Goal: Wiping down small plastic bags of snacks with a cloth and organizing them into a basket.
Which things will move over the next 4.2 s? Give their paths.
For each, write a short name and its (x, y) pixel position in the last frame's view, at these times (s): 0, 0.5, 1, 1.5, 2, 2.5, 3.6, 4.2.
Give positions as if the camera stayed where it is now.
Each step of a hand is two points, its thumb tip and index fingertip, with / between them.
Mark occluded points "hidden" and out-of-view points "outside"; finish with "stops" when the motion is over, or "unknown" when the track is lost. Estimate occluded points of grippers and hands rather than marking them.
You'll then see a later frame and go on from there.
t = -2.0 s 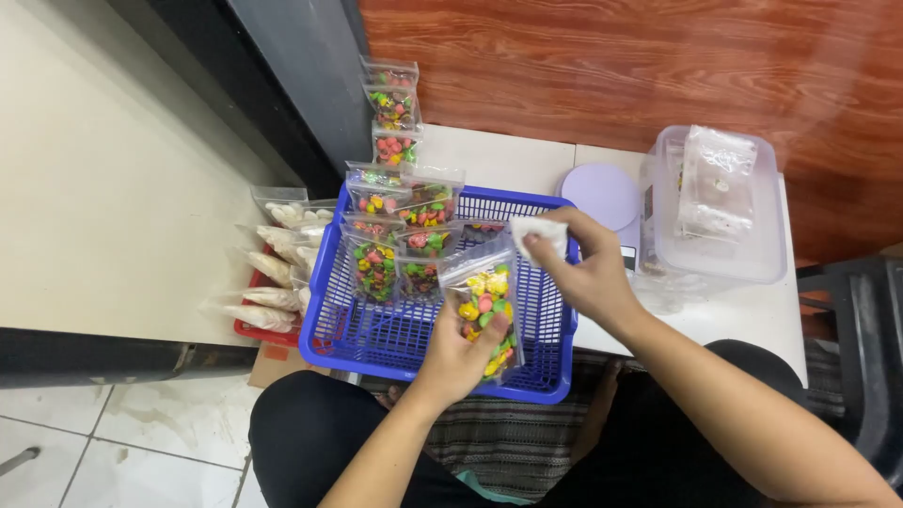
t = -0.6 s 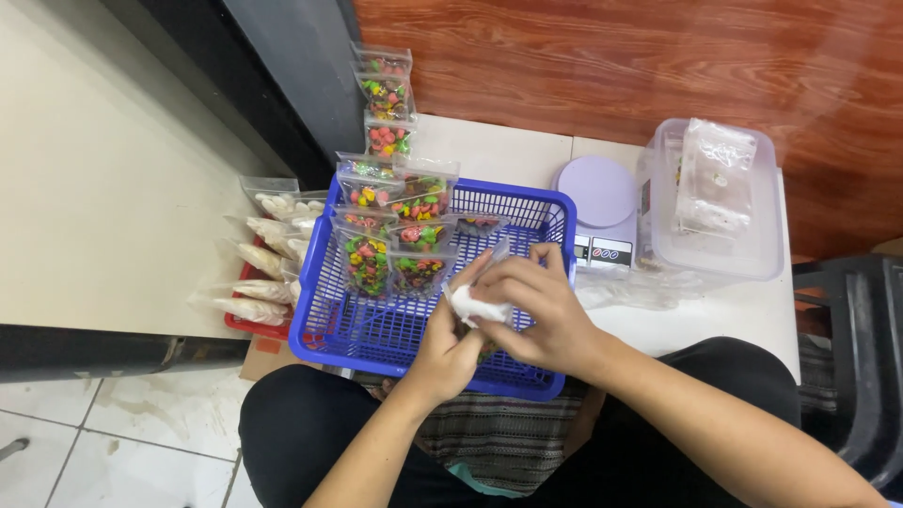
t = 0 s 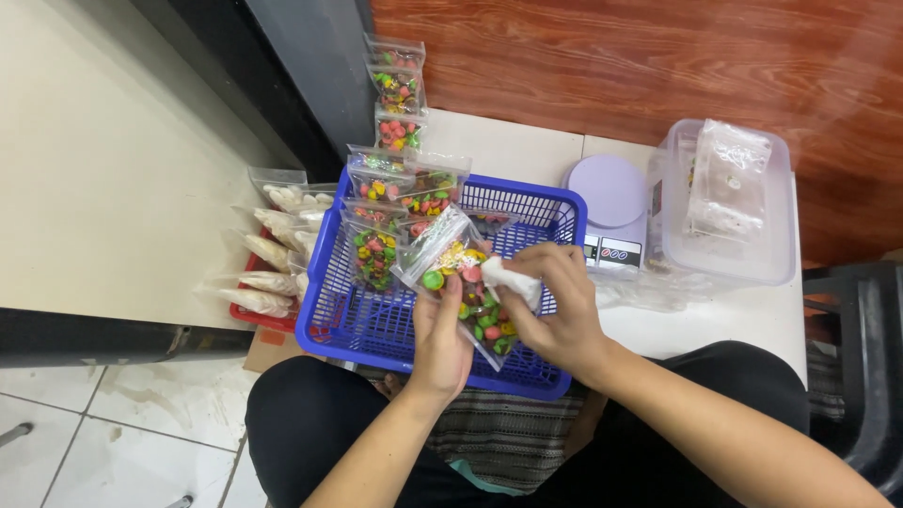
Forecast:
small white cloth: (511, 281) (507, 286) (483, 327) (466, 357) (587, 260) hidden hidden hidden
zip bag of colorful snacks: (463, 286) (439, 283) (419, 280) (419, 279) (506, 311) (508, 289) (464, 235) (461, 223)
left hand: (455, 271)/(469, 248) (452, 277)/(451, 249) (416, 274)/(429, 250) (381, 260)/(408, 242) (538, 328)/(515, 287) (514, 341)/(477, 329) (518, 294)/(498, 281) (508, 297)/(490, 280)
right hand: (502, 283)/(503, 273) (494, 290)/(499, 278) (470, 330)/(479, 321) (465, 357)/(463, 353) (588, 254)/(551, 244) (536, 274)/(524, 268) (491, 195)/(483, 188) (487, 164)/(495, 167)

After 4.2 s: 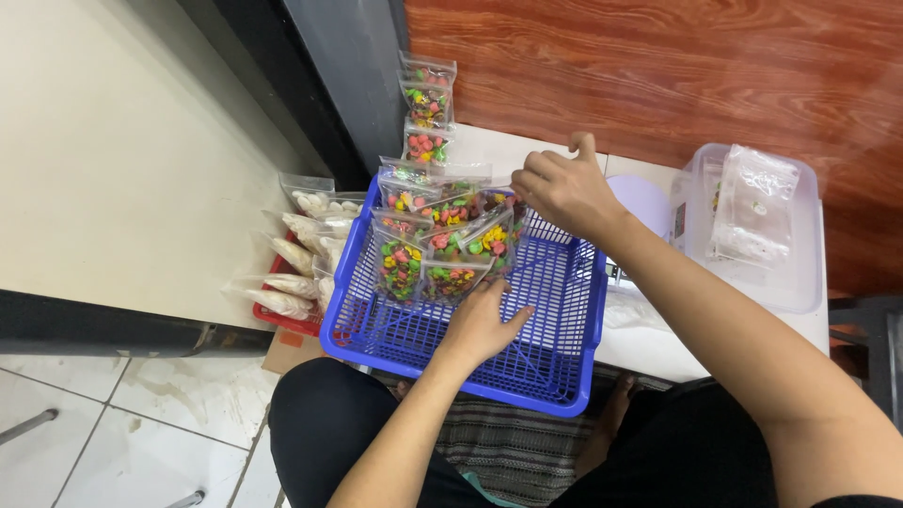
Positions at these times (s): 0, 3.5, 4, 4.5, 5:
small white cloth: hidden hidden (608, 70) (683, 166) (645, 189)
zip bag of colorful snacks, mostly pink: (426, 147) (425, 143) (503, 91) (573, 216) (554, 278)
left hand: (529, 310)/(510, 293) (405, 384)/(398, 355) unknown
right hand: (515, 179)/(522, 182) (451, 125)/(457, 138) (566, 63)/(564, 70) (634, 151)/(646, 180) (608, 164)/(633, 153)

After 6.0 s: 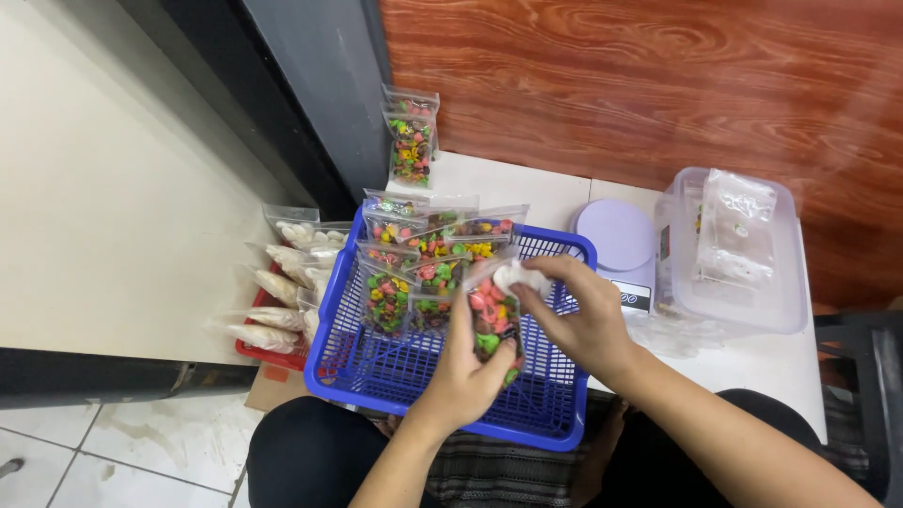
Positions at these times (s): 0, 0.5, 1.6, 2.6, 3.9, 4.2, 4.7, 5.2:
small white cloth: (519, 278) (504, 290) (500, 293) (522, 279) (477, 334) (471, 329) (499, 327) (493, 307)
zip bag of colorful snacks, mostly pink: (492, 316) (497, 320) (516, 335) (504, 336) (430, 301) (421, 301) (440, 310) (440, 312)
left hand: (514, 336)/(485, 262) (516, 341)/(497, 271) (551, 356)/(513, 269) (517, 330)/(504, 269) (378, 306)/(432, 256) (367, 316)/(410, 259) (387, 319)/(421, 263) (387, 321)/(426, 264)
right hand: (517, 288)/(521, 270) (508, 308)/(506, 294) (507, 302)/(508, 292) (513, 287)/(511, 279) (483, 346)/(466, 345) (482, 340)/(461, 340) (495, 331)/(495, 312) (494, 314)/(494, 294)

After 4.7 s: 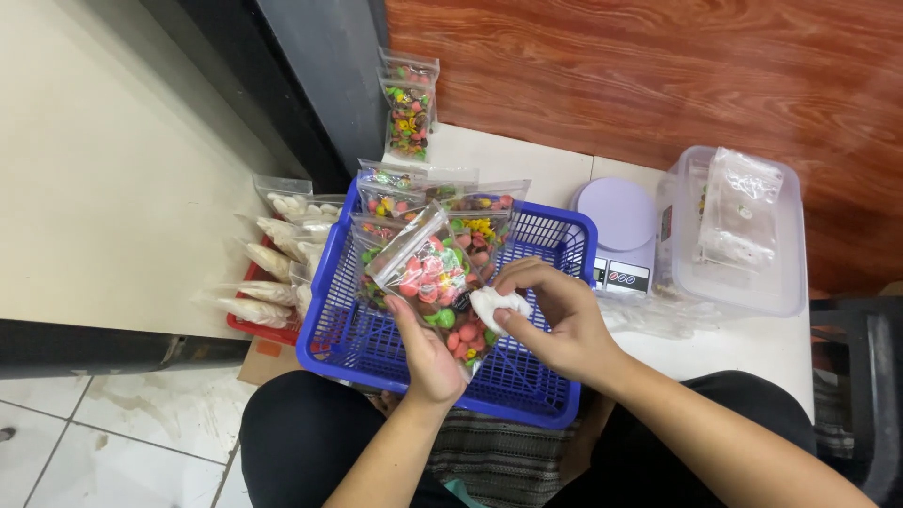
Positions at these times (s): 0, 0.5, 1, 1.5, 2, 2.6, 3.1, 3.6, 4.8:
small white cloth: (498, 306) (492, 286) (476, 304) (476, 299) (478, 284) (454, 341) (477, 302) (463, 342) (506, 282)
zip bag of colorful snacks, mostly pink: (437, 288) (437, 290) (425, 286) (438, 287) (463, 291) (414, 282) (410, 292) (416, 285) (486, 292)
left hand: (382, 296)/(418, 240) (382, 299)/(424, 240) (374, 298)/(414, 243) (383, 291)/(439, 250) (405, 275)/(475, 247) (343, 294)/(426, 241) (356, 296)/(412, 254) (368, 286)/(412, 248) (529, 334)/(487, 242)
right hand: (494, 310)/(494, 291) (493, 293)/(493, 272) (488, 312)/(480, 295) (478, 314)/(477, 295) (485, 303)/(482, 301) (461, 348)/(463, 353) (477, 330)/(480, 329) (471, 351)/(470, 349) (507, 299)/(511, 291)

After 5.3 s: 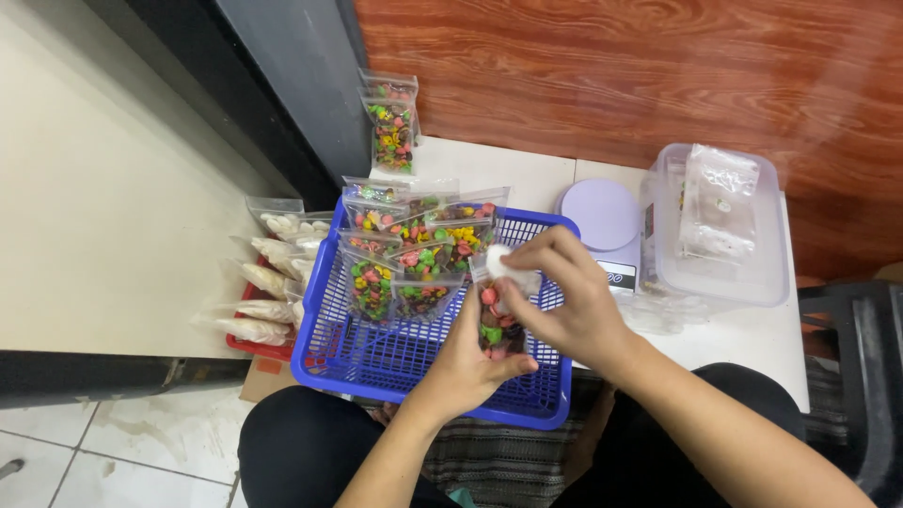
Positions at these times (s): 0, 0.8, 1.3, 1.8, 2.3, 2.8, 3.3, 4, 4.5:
small white cloth: (505, 265) (490, 293) (483, 289) (468, 292) (457, 331) (467, 316) (469, 328) (539, 249) (586, 249)
zip bag of colorful snacks, mostly pink: (499, 310) (467, 304) (456, 308) (437, 285) (432, 279) (415, 284) (451, 286) (495, 305) (514, 316)
left hand: (540, 366)/(501, 263) (441, 282)/(404, 238) (439, 302)/(431, 239) (432, 300)/(436, 257) (409, 283)/(428, 241) (390, 280)/(402, 239) (421, 291)/(438, 257) (517, 332)/(494, 267) (525, 345)/(518, 294)
right hand: (500, 286)/(503, 270) (484, 311)/(490, 273) (478, 308)/(477, 288) (470, 322)/(462, 298) (465, 336)/(454, 338) (474, 326)/(466, 330) (473, 343)/(472, 335) (544, 243)/(541, 239) (553, 251)/(526, 247)

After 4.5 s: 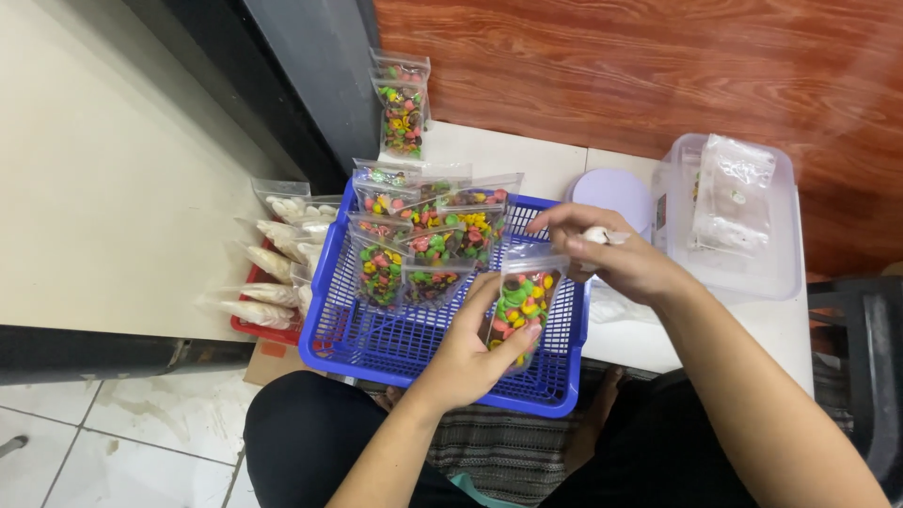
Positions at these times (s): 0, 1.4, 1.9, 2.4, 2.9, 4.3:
small white cloth: (601, 236) (562, 234) (469, 110) (447, 87) (439, 91) (437, 121)
zip bag of colorful snacks, mostly pink: (523, 303) (470, 256) stops
zip bag of colorful snacks, green and yellow: (402, 119) (402, 119) (402, 119) (402, 119) (402, 119) (389, 150)
left hand: (538, 332)/(531, 280) (441, 290)/(434, 266) (294, 251)/(276, 224) (304, 254)/(276, 219) (307, 258)/(287, 225) (312, 251)/(303, 224)
right hand: (567, 237)/(539, 233) (521, 226)/(514, 206) (453, 116)/(454, 104) (422, 106)/(430, 101) (423, 108)/(423, 96) (427, 140)/(431, 134)

